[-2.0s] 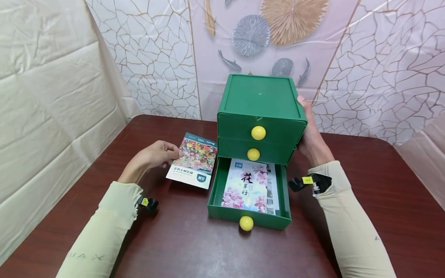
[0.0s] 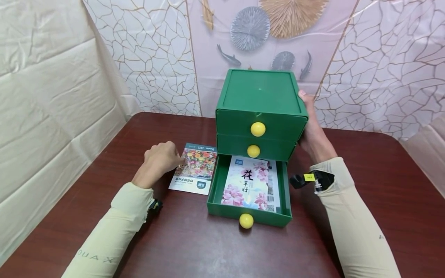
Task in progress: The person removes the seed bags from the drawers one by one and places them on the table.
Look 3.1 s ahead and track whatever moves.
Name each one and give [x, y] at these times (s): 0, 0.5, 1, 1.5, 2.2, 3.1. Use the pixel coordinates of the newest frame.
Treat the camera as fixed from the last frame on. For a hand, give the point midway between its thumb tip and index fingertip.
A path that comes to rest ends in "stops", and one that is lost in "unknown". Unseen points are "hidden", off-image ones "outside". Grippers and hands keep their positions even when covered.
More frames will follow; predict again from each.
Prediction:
left hand: [184, 163] [198, 157] [216, 152] [232, 160] [244, 179] [243, 182]

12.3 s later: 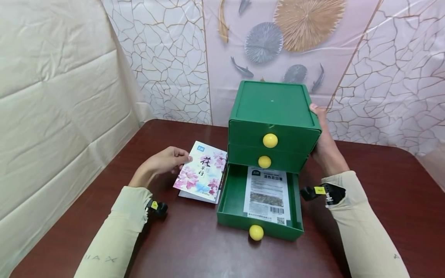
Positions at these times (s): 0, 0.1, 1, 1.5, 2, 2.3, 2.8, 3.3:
pink blossom seed packet with calligraphy: [202, 171] [201, 172] [207, 177] [209, 178] [208, 177] stops
left hand: [194, 163] [194, 164] [198, 170] [203, 172] [205, 170] [202, 170] [201, 163] [211, 162]

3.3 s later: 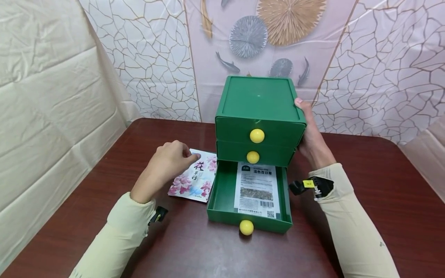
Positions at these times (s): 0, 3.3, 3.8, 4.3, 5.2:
white seed packet with text and barcode: [257, 191] [255, 189] [255, 189] [250, 187] [246, 188]
left hand: [199, 160] [248, 189] [248, 187] [237, 177] [239, 179]

